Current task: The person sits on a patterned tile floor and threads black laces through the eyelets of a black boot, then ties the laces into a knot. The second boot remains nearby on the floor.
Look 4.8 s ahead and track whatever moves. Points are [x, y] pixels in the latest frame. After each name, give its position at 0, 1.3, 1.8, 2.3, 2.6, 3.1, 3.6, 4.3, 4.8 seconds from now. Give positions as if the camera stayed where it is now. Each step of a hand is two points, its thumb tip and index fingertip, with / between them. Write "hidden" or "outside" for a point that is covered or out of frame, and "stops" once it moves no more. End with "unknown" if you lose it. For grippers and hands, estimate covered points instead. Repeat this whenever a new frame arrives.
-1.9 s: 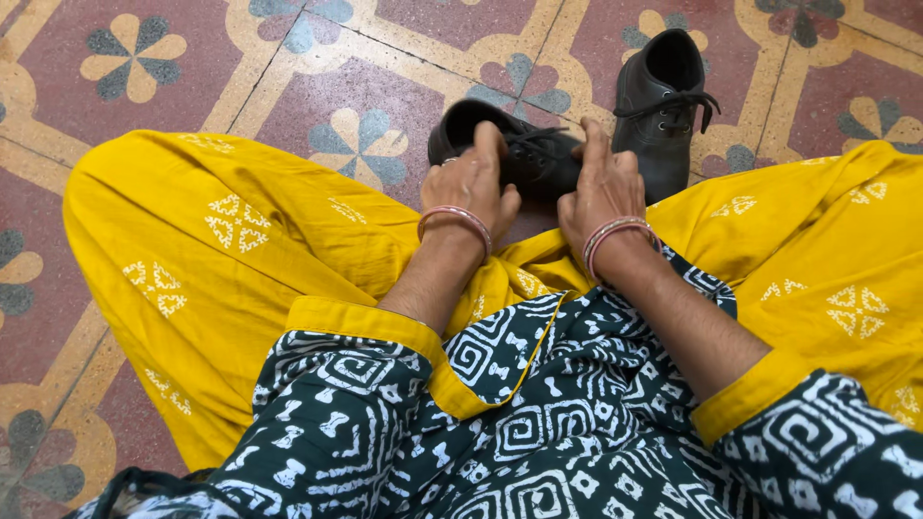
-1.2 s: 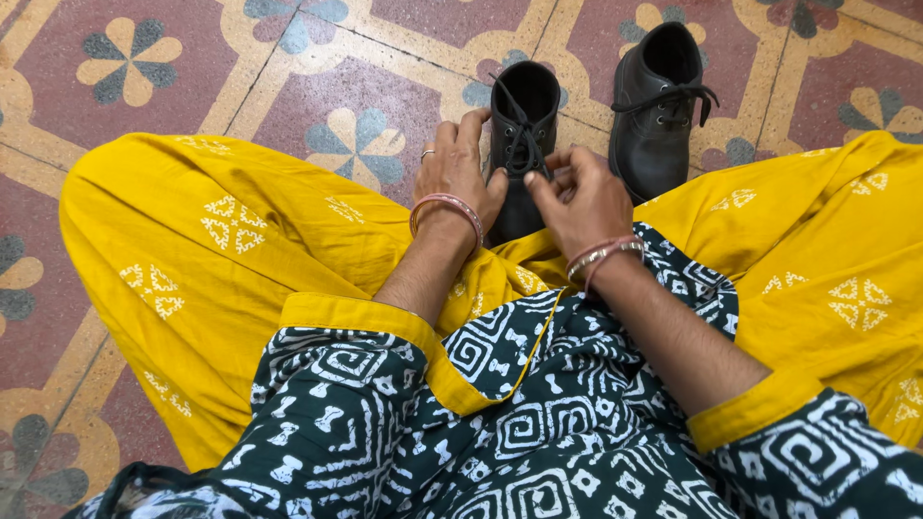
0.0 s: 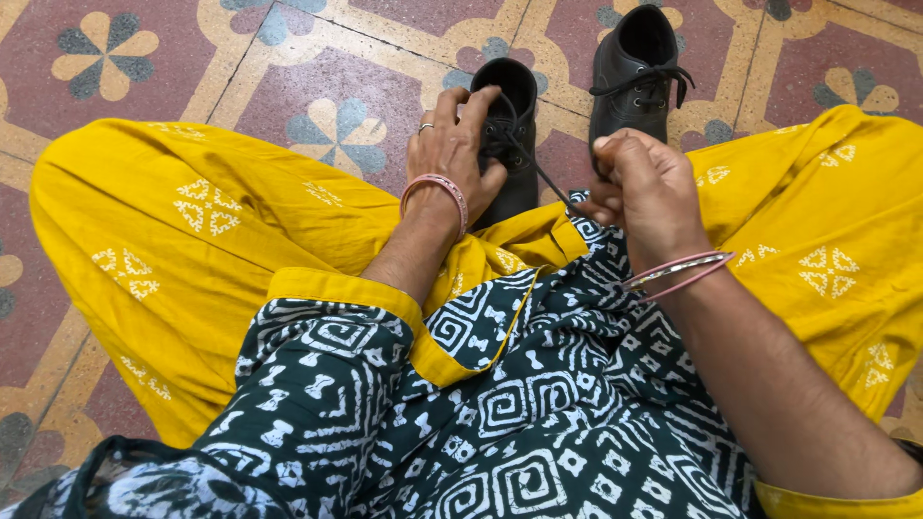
black shoelace: [534, 166] [505, 181] [500, 161] [492, 155] [505, 147] [505, 137] [541, 153] [492, 135] [491, 138]
left hand: [491, 167]/[491, 87] [468, 134]/[469, 135] [466, 161]/[473, 171] [467, 121]/[471, 90] [508, 152]/[500, 112] [498, 151]/[481, 107] [486, 126]/[473, 115] outside/[420, 3] [468, 137]/[480, 122]
right hand: [598, 141]/[605, 169] [549, 190]/[536, 201] [515, 144]/[520, 124] [512, 148]/[514, 137] [510, 142]/[516, 137] [536, 112]/[527, 114] [704, 80]/[683, 96] [552, 155]/[557, 150] [519, 190]/[522, 163]

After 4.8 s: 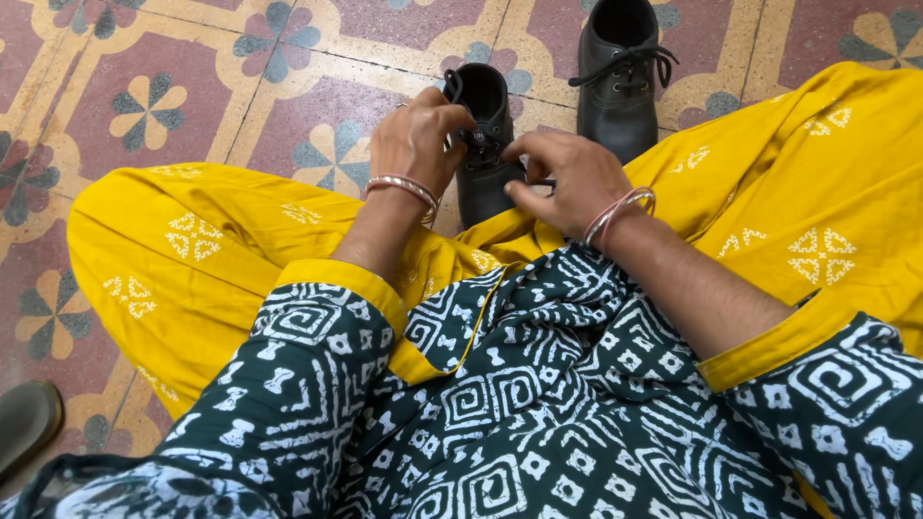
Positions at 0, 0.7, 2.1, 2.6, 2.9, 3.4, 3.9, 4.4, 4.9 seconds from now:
black leather boot: [486, 144] [482, 125] [485, 139] [492, 143] [484, 142] [484, 142] [486, 132] [480, 147] [477, 151]
black shoelace: [483, 140] [491, 135] [540, 132] [525, 163] [496, 148] [494, 148] [491, 141] [477, 141] [495, 143]
left hand: [460, 143]/[469, 126] [496, 153]/[480, 153] [486, 141]/[474, 119] [488, 143]/[487, 122] [453, 67]/[445, 80] [471, 110]/[453, 91] [486, 147]/[477, 138] [464, 92]/[436, 124] [495, 125]/[508, 129]
right hand: [514, 189]/[514, 162] [496, 219]/[492, 181] [657, 95]/[638, 100] [560, 153]/[569, 189] [549, 169]/[562, 200] [530, 192]/[532, 152] [494, 227]/[494, 177] [494, 230]/[490, 183] [495, 228]/[489, 185]

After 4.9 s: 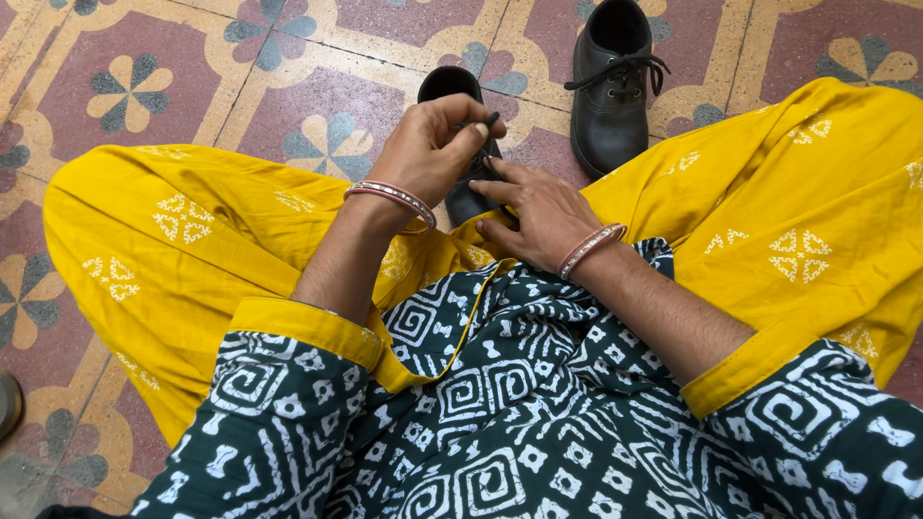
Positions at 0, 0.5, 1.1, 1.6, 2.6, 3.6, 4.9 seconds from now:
black leather boot: [467, 150] [464, 145] [456, 148] [442, 147] [453, 144] stops
black shoelace: [486, 141] [382, 117] [489, 145] [442, 158] [474, 171] [465, 214] [472, 251]
left hand: [487, 124]/[499, 128] [271, 38]/[295, 40] [425, 148]/[430, 116] [419, 155]/[432, 127] [441, 189]/[442, 122] stops
right hand: [483, 226]/[478, 184] [485, 224]/[485, 177] [533, 167]/[538, 150] [455, 177]/[453, 161] [480, 236]/[492, 227] [482, 302]/[499, 304] [485, 430]/[544, 430]

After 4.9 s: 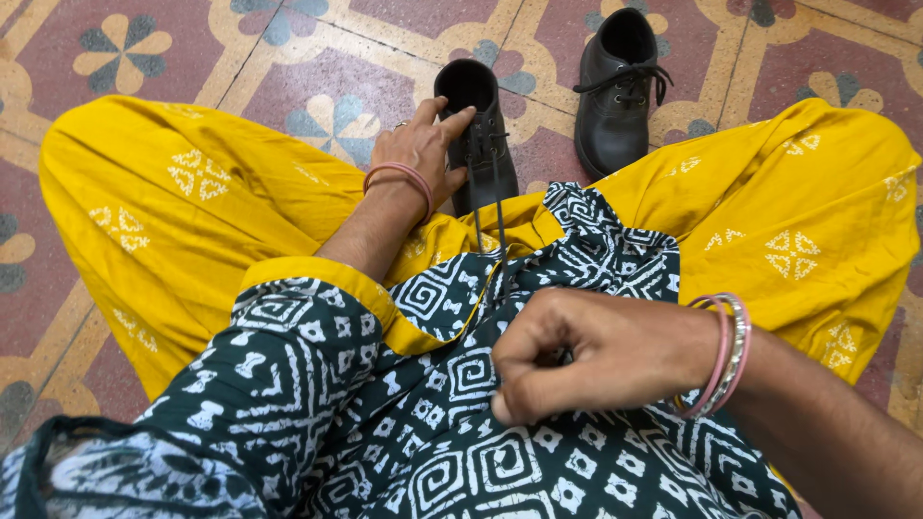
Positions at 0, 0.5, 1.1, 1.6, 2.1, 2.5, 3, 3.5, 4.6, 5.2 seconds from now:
black leather boot: [477, 137] [477, 139] [474, 138] [478, 136] [472, 135] [469, 133] [467, 133] [468, 140] [473, 164] [470, 164]
black shoelace: [498, 238] [511, 261] [497, 256] [502, 270] [494, 256] [500, 261] [502, 264] [514, 275] [522, 298] [520, 309]
left hand: [460, 180]/[470, 108] [459, 179]/[461, 107] [457, 181]/[458, 111] [456, 178]/[460, 110] [452, 187]/[462, 105] [449, 188]/[459, 105] [447, 190]/[460, 106] [462, 183]/[447, 115] [472, 178]/[466, 158] [472, 176]/[465, 155]
right hand: [511, 409]/[566, 414] [507, 176]/[531, 177] [503, 183]/[511, 186] [498, 198]/[526, 179] [469, 184]/[481, 185] [473, 200]/[486, 200] [464, 203]/[480, 209] [510, 174]/[509, 205] [519, 184]/[517, 170] [497, 173]/[507, 171]

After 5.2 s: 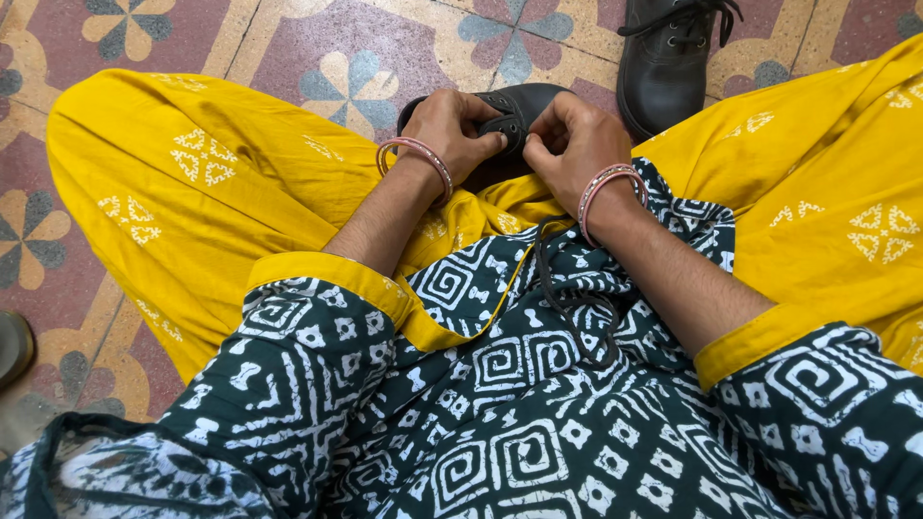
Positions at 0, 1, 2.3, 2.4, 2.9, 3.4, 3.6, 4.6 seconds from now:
black leather boot: [498, 130] [511, 133] [517, 132] [517, 132] [515, 130] [519, 124] [520, 121] [494, 122]
black shoelace: [555, 288] [554, 287] [561, 292] [561, 292] [558, 290] [558, 290] [560, 287] [526, 146]
left hand: [501, 143]/[492, 120] [511, 146]/[504, 125] [508, 150]/[511, 124] [511, 148]/[510, 127] [510, 141]/[511, 122] [513, 130]/[517, 112] [519, 131]/[517, 116] [399, 56]/[396, 44]
right hand: [529, 139]/[540, 136] [535, 143]/[546, 142] [530, 144]/[535, 140] [531, 145]/[538, 141] [537, 139]/[538, 135] [538, 135]/[538, 130] [537, 132]/[541, 126] [516, 129]/[544, 109]

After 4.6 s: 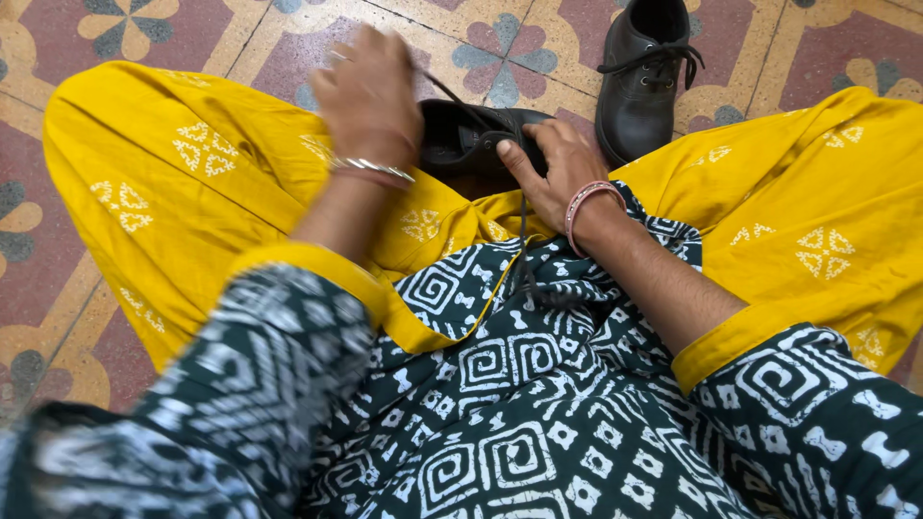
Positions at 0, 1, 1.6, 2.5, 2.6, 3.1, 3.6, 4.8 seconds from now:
black shoelace: [512, 166] [483, 126] [495, 146] [552, 194] [553, 194] [587, 109] [595, 118] [560, 171]
left hand: [395, 74]/[392, 63] [470, 134]/[481, 129] [463, 139]/[461, 130] [440, 120]/[431, 109] [429, 112]/[416, 94] [432, 100]/[412, 80] [474, 141]/[467, 108] [456, 115]/[442, 109]
right hand: [504, 149]/[530, 132] [517, 174]/[529, 166] [518, 165]/[527, 161] [556, 155]/[551, 140] [556, 158]/[550, 142] [644, 101]/[634, 92] [773, 79]/[769, 65] [628, 85]/[626, 88]

